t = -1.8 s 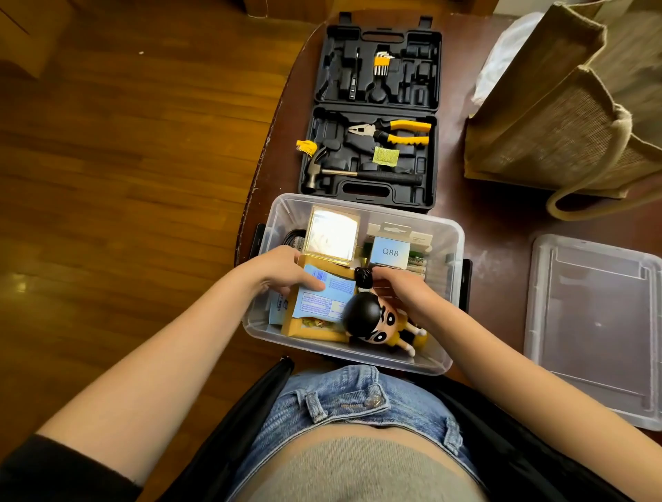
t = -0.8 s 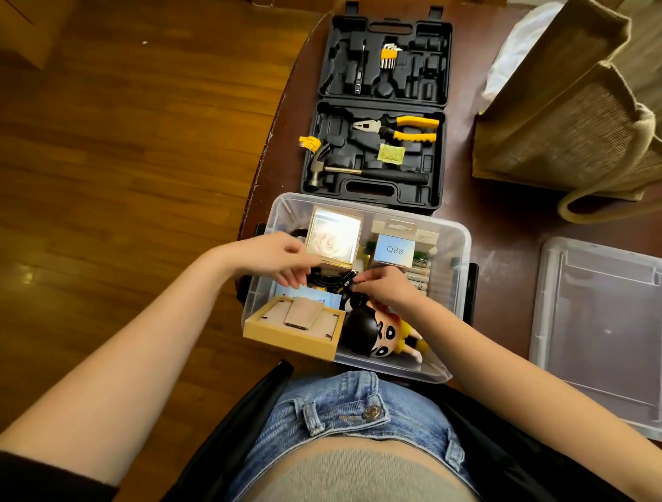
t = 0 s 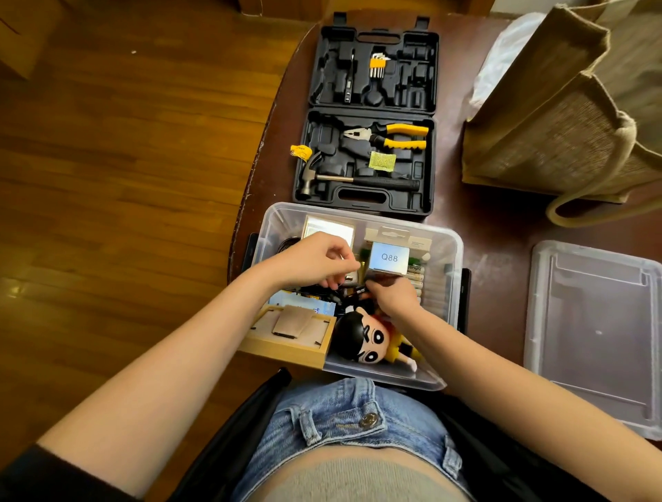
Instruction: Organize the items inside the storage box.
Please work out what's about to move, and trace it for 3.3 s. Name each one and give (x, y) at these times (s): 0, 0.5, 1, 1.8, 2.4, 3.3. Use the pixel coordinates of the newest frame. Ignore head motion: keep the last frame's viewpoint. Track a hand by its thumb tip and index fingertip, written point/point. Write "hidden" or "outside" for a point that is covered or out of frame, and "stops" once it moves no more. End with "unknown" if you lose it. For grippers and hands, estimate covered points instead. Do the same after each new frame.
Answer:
cartoon boy figurine: (372, 340) (380, 343) (382, 339) (381, 335) (362, 326) (333, 300)
left hand: (360, 262)/(354, 269) (381, 343)/(377, 321) (362, 348)/(369, 327) (368, 346)/(363, 321) (372, 293)/(371, 300) (328, 233)/(312, 245)
right hand: (366, 281)/(366, 284) (419, 297)/(417, 303) (412, 297)/(409, 304) (407, 298)/(403, 302) (393, 295)/(401, 310) (342, 266)/(342, 273)

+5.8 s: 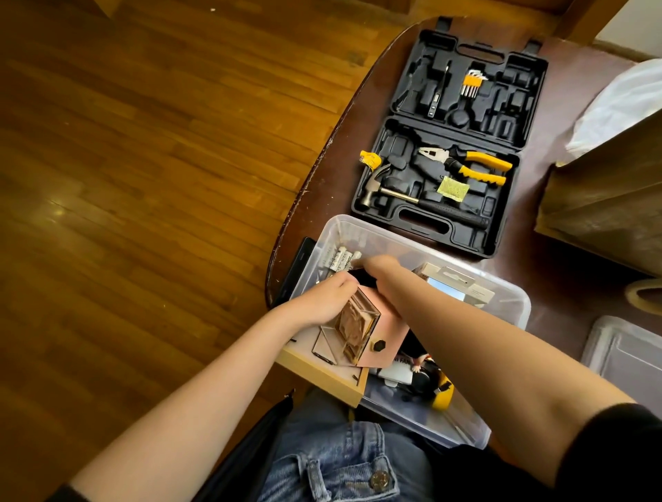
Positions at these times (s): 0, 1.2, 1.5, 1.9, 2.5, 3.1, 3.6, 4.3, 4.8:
cartoon boy figurine: (374, 327) (374, 327) (435, 350) (433, 352) (392, 260) (354, 252) (353, 265) (346, 248) (340, 250)
pink box with clear rose lid: (364, 328) (387, 323) stops
bunch of white batteries: (344, 259) (475, 308) (467, 336) (468, 336) hidden hidden hidden hidden hidden
left hand: (353, 280)/(361, 289) (399, 258)/(409, 256) (446, 350)/(456, 332) (426, 369)/(445, 330) (394, 285)/(385, 244) (355, 276)/(331, 253) (363, 247)/(340, 232) (319, 202)/(324, 208) (426, 322)/(438, 333)
right hand: (351, 264)/(354, 270) (460, 309)/(460, 312) (458, 348)/(470, 358) (470, 348)/(477, 361) (459, 350)/(457, 361) (449, 356)/(447, 364) (441, 351)/(433, 345) (440, 350)/(432, 342) (440, 348)/(436, 348)

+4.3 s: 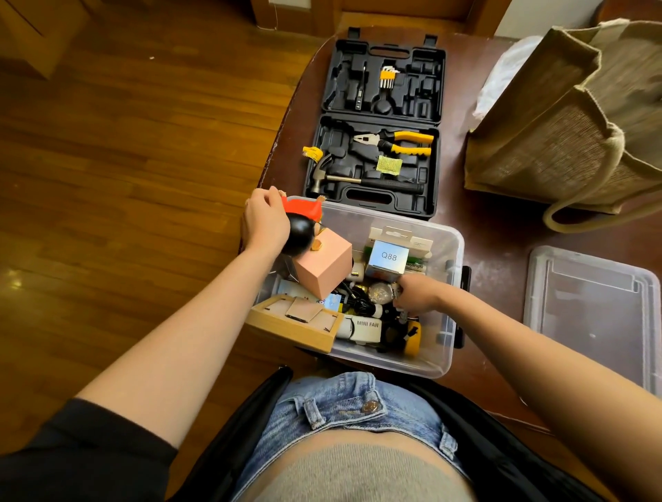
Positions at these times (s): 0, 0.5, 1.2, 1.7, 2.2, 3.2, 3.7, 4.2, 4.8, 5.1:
yellow tape measure: (412, 337) (412, 337) (414, 338) (411, 333) (374, 300) (373, 303) (372, 304) (370, 304) (369, 305) (370, 314)
bunch of white batteries: hidden hidden (405, 283) (408, 285) (407, 301) (405, 331) stops
left hand: (267, 186)/(274, 194) (376, 266)/(388, 274) (420, 336)/(404, 326) (412, 336)/(399, 335) (375, 307)/(354, 300) (373, 308)/(356, 303) (373, 308)/(356, 305) (371, 310)/(354, 306) (367, 311)/(354, 310) (365, 319)/(356, 312)
right hand: (403, 301)/(396, 298) (402, 298)/(399, 300) (414, 291)/(415, 293) (418, 291)/(419, 293) (401, 327)/(403, 327) (407, 309)/(401, 309) (400, 317)/(397, 318) (404, 319)/(407, 320) (411, 302)/(406, 301) (399, 321)/(394, 313)

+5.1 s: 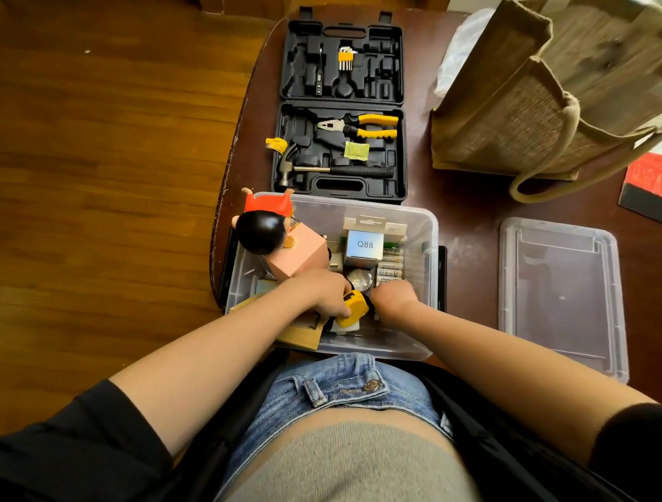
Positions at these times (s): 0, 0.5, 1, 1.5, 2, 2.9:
wooden photo frame: (297, 331) (297, 331) (284, 325) (305, 298) (338, 287) (344, 286)
yellow tape measure: (353, 307) (384, 330) stops
left hand: (349, 310)/(339, 303) (346, 325)/(365, 305) (318, 336)/(331, 303) (301, 303)/(297, 302) (323, 290)/(339, 270) (293, 235)/(269, 196)
right hand: (382, 306)/(377, 299) (380, 288)/(385, 296) (360, 292)/(352, 282) (360, 284)/(353, 286) (381, 276)/(372, 278) (288, 244)/(309, 222)

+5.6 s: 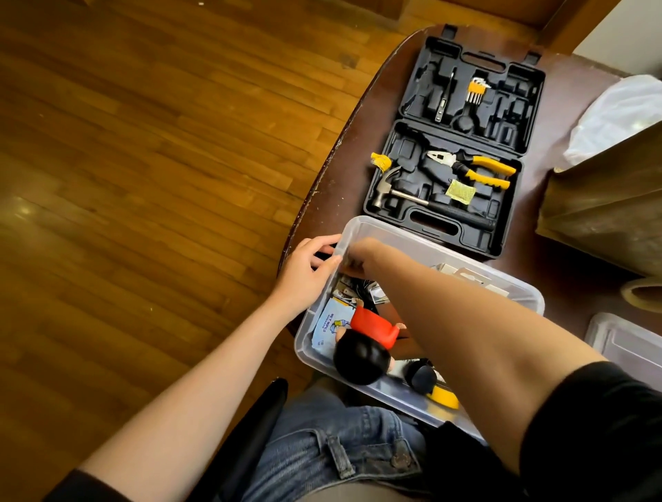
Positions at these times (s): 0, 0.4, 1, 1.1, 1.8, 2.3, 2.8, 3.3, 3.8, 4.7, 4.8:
yellow tape measure: (444, 396) (444, 396) (444, 396) (444, 396) (444, 396) (444, 396) (445, 397) (431, 387) (414, 379) (442, 384) (442, 384)
bunch of white batteries: hidden (358, 252) (504, 292) (521, 306) (470, 336) hidden hidden hidden hidden hidden hidden
left hand: (338, 254)/(341, 231) (331, 241)/(338, 225) (491, 288)/(501, 282) (507, 300)/(497, 290) (427, 316)/(461, 305) (467, 359)/(455, 362) (438, 398)/(432, 383) (427, 393)/(424, 381) (409, 383)/(407, 372) (408, 384)/(425, 380) (407, 378)/(424, 377)

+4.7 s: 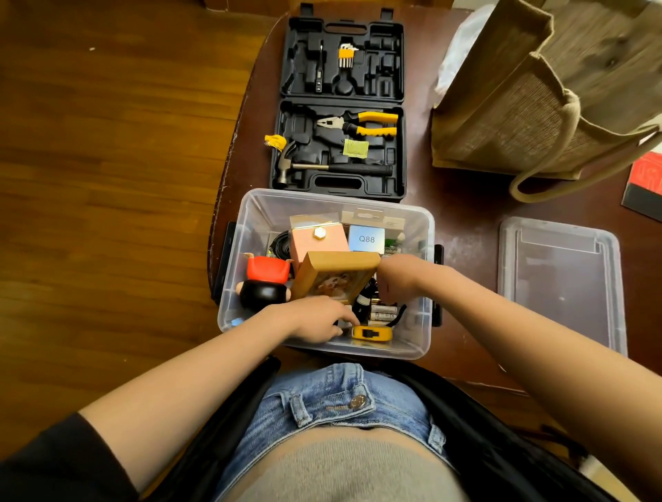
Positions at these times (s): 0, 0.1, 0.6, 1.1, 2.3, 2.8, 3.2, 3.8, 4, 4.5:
wooden photo frame: (335, 276) (335, 276) (335, 276) (335, 276) (335, 276) (335, 276) (335, 276) (335, 276) (335, 276) (358, 285)
pink box with clear rose lid: (318, 238) (318, 238) (318, 238) (318, 238) (318, 238) (318, 238) (318, 238) (318, 238) (318, 238) (346, 254)
bunch of gold-tipped batteries: hidden hidden hidden hidden hidden hidden hidden (270, 237) (289, 225) (385, 227)
left hand: (342, 329)/(360, 321) (339, 323)/(357, 319) (259, 211)/(260, 225) (248, 241)/(241, 206) (244, 237)/(243, 226) (243, 237)/(242, 226) (243, 237)/(242, 226) (238, 232)/(236, 218) (252, 224)/(248, 202) (343, 301)/(357, 248)
right hand: (394, 288)/(393, 291) (398, 277)/(400, 284) (317, 212)/(307, 218) (288, 233)/(286, 235) (279, 252)/(280, 249) (288, 259)/(278, 264) (276, 254)/(278, 250) (266, 235)/(268, 236) (285, 221)/(290, 221) (383, 217)/(386, 218)

